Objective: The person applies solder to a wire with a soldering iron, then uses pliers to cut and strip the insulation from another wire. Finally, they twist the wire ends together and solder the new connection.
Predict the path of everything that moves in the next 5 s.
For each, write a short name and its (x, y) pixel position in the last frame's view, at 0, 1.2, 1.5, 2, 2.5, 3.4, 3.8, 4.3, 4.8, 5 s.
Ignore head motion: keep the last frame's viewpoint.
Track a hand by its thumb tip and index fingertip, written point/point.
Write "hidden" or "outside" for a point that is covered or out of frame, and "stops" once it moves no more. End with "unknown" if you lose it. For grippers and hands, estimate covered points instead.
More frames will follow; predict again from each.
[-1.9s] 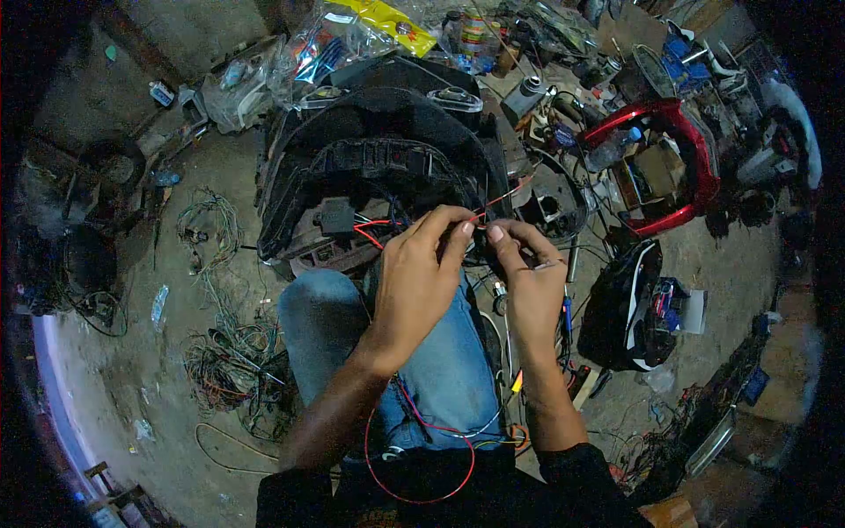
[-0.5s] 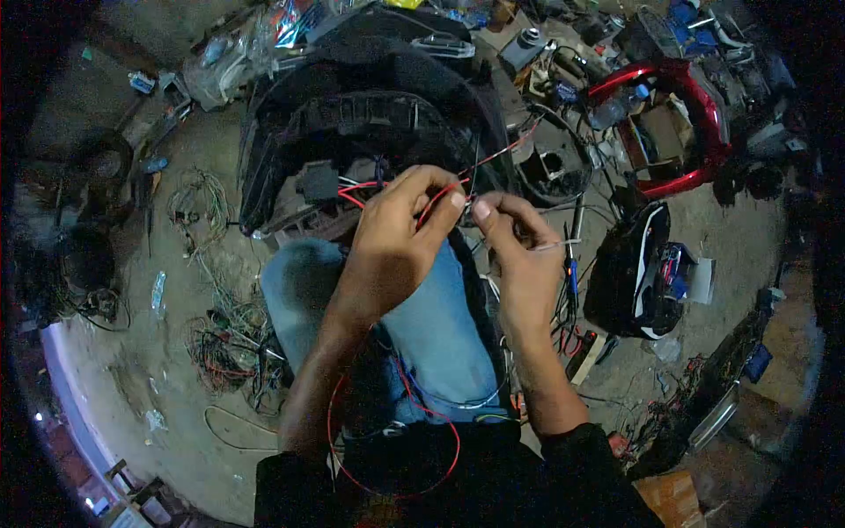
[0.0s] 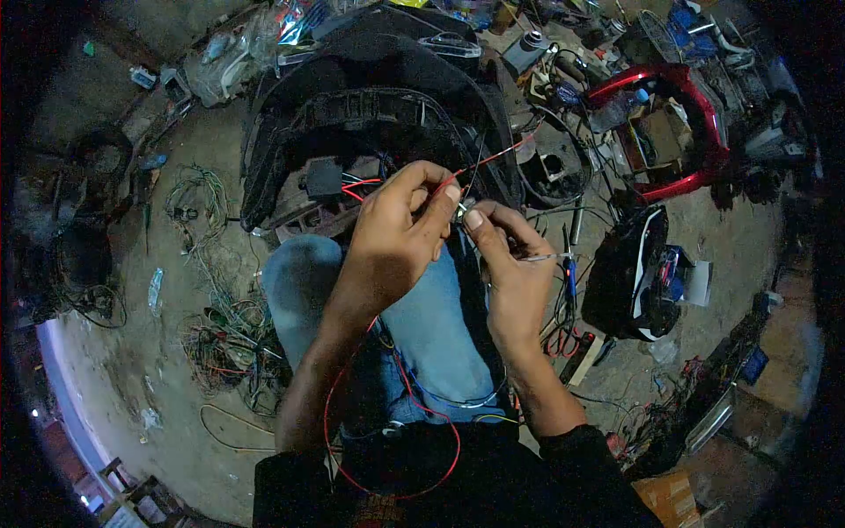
orange-handled scissors: (522, 407) (522, 407) (522, 407) (522, 407) (522, 407) (522, 407) (512, 404) (534, 420) (569, 396) (562, 394)
long white wire: (465, 404) (465, 404) (465, 404) (465, 404) (493, 398) (539, 386) (543, 377) (538, 398) (520, 464) (524, 464)
short headlight lead wire: (462, 209) (472, 207) (471, 207) (492, 206) stops
left hand: (455, 192)/(452, 198) (460, 200)/(455, 200) (463, 201)/(456, 197) (454, 201)/(448, 177) (518, 368)/(509, 283) (457, 323)/(446, 320) (467, 305)/(468, 297) (522, 312)/(518, 290) (534, 332)/(528, 308) (534, 340)/(531, 313)
right hand: (474, 218)/(470, 218) (529, 236)/(513, 218) (525, 235)/(514, 222) (543, 239)/(531, 235) (529, 353)/(520, 324) (590, 315)/(598, 308) (515, 406)/(528, 400) (524, 426)/(539, 406) (516, 404)/(561, 319) (502, 403)/(551, 314)

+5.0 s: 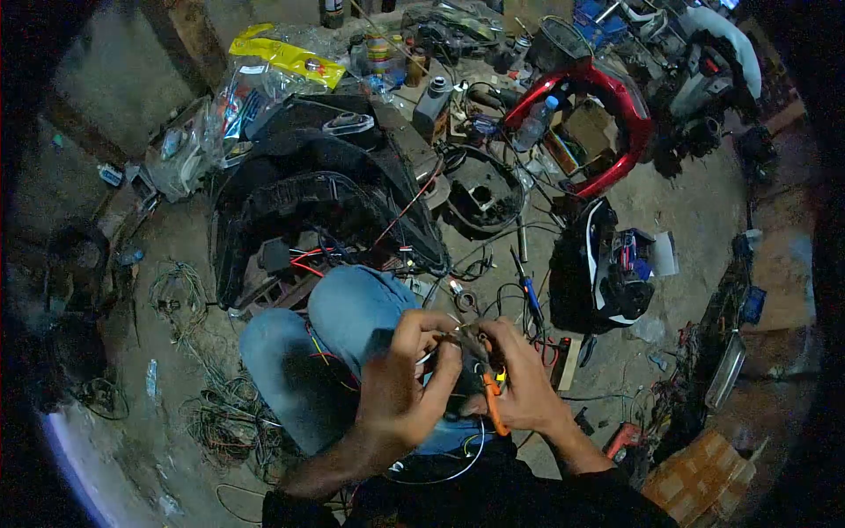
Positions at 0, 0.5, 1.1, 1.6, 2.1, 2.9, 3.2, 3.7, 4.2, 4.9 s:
orange-handled scissors: (488, 385) (496, 378) (503, 377) (517, 372) (519, 401) (497, 405) stops
long white wire: (475, 455) (480, 450) (484, 446) (486, 444) (482, 390) (470, 374) (455, 366) (444, 363) (430, 363) (441, 361)
left hand: (450, 345)/(441, 324) (461, 347)/(452, 324) (469, 343)/(464, 321) (473, 342)/(470, 321) (417, 330)/(415, 325) (403, 251)/(403, 237) (405, 255)/(405, 241) (393, 252)/(389, 244) (373, 240)/(370, 242) (373, 250)/(373, 247)
right hand: (454, 410)/(477, 324) (461, 400)/(489, 324) (467, 402)/(484, 326) (473, 392)/(494, 338) (513, 396)/(522, 387) (485, 314)/(489, 300) (427, 261)/(432, 252) (415, 257)/(416, 251) (405, 258)/(409, 254) (418, 263)/(422, 248)

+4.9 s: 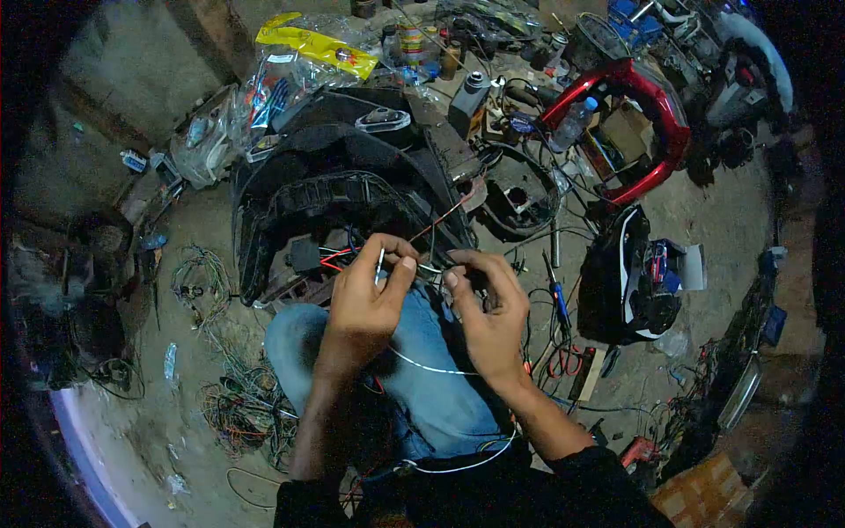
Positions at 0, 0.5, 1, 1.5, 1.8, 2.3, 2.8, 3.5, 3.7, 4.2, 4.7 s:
orange-handled scissors: (519, 418) (519, 418) (526, 415) (526, 426) (529, 419) (533, 426) (586, 382) (559, 369) (521, 344) (475, 321) (464, 311)
long white wire: (469, 374) (494, 363) (507, 355) (500, 352) (501, 354) (498, 354) (496, 347) (464, 419) stops
short headlight lead wire: (432, 269) (443, 267) (443, 267) (443, 267) (443, 267) (443, 267) (443, 267) (443, 267) (443, 267) (447, 275) (439, 253)
left hand: (407, 259)/(407, 254) (360, 282)/(387, 283) (389, 325)/(384, 322) (356, 322)/(348, 310) (387, 315)/(388, 307) (400, 299)/(394, 292) (399, 312)/(400, 295) (335, 384)/(331, 363) (412, 304)/(414, 264) (436, 273)/(439, 254) (428, 253)/(423, 242)
right hand: (454, 276)/(459, 259) (589, 334)/(585, 329) (533, 414)/(541, 405) (526, 422)/(535, 416) (531, 418)/(532, 419) (530, 427)/(533, 422) (588, 374)/(592, 369) (560, 353)/(583, 333) (504, 342)/(535, 311) (451, 326)/(486, 301) (439, 314)/(477, 295)

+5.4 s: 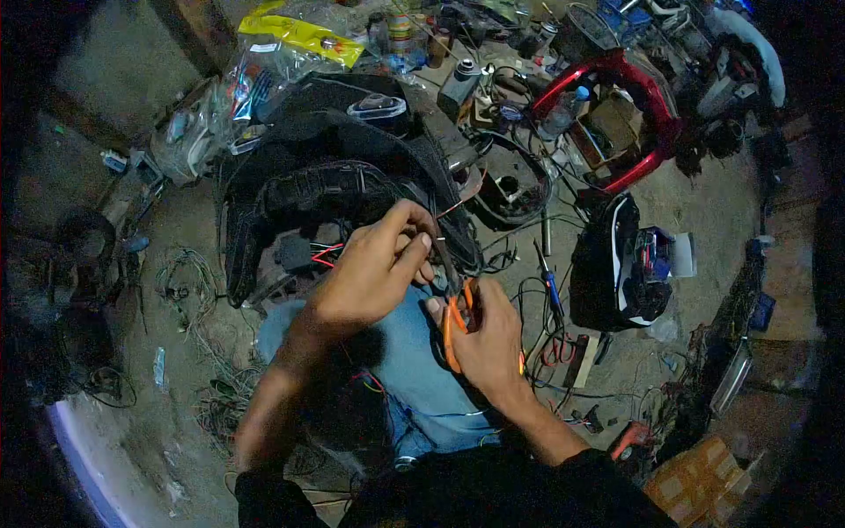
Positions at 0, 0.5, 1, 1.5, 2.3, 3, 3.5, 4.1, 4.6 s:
orange-handled scissors: (457, 301) (457, 300) (458, 297) (460, 298) (506, 317) (471, 316) (477, 314) (545, 326) (583, 331)
right hand: (435, 307)/(471, 298) (436, 303)/(475, 293) (436, 301)/(476, 287) (437, 299)/(474, 304) (474, 307)/(492, 310) (449, 318)/(490, 320) (456, 316)/(489, 316) (512, 277)/(519, 278) (591, 305)/(600, 297)

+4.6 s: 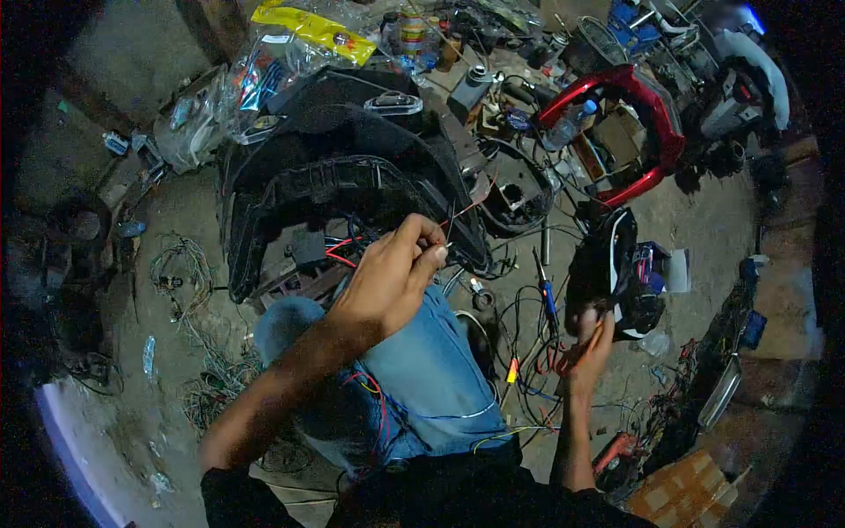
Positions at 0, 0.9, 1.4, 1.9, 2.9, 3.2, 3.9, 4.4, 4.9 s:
orange-handled scissors: (581, 341) (524, 347) (497, 325) (487, 316) (491, 309) (538, 319) (513, 415) (528, 418) (528, 418)
short headlight lead wire: (446, 247) (459, 255) (459, 254) (452, 246) (447, 242) (453, 247) (467, 255) stops
left hand: (442, 250)/(435, 239) (455, 258)/(450, 250) (451, 256)/(449, 247) (450, 249)/(444, 245) (448, 247)/(440, 243) (451, 246)/(445, 243) (438, 296)/(442, 272) (372, 429)/(372, 409) (225, 398)/(226, 387)
right hand: (590, 315)/(598, 308) (490, 346)/(522, 344) (456, 337)/(500, 324) (445, 323)/(488, 318) (445, 312)/(486, 305) (495, 307)/(522, 304) (511, 413)/(527, 410) (551, 326)/(556, 323) (550, 304)/(562, 294)

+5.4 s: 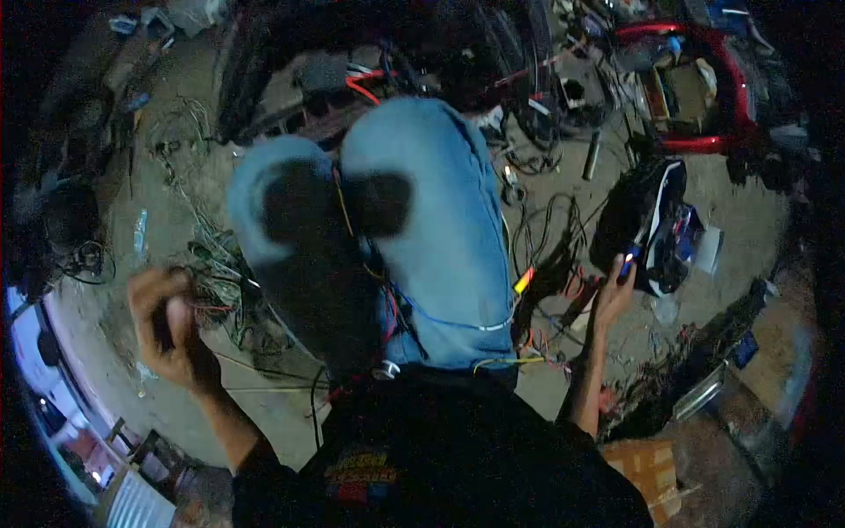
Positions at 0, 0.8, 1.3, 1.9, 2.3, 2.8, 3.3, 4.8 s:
orange-handled scissors: (535, 346) (535, 346) (535, 346) (535, 346) (535, 346) (535, 346) (535, 346) (519, 330)
blue soldering iron: (630, 257) (770, 236) (707, 239) (715, 222) (748, 252) (750, 251) (712, 240) (637, 199)
solder spool: hidden hidden hidden (407, 463) (340, 322) hidden hidden (474, 92)
left hand: (177, 297)/(170, 276) (389, 384)/(383, 366) (397, 427)/(400, 397) (357, 460)/(380, 406) (350, 319)/(305, 185) (522, 16)/(530, 49) (473, 32)/(472, 77) (522, 96)/(509, 76)
right hand: (618, 260)/(630, 261) (740, 248)/(743, 236) (691, 239)/(691, 225) (695, 233)/(689, 225) (717, 260)/(707, 235) (706, 281)/(701, 249) (689, 269)/(679, 245) (511, 335)/(526, 324)

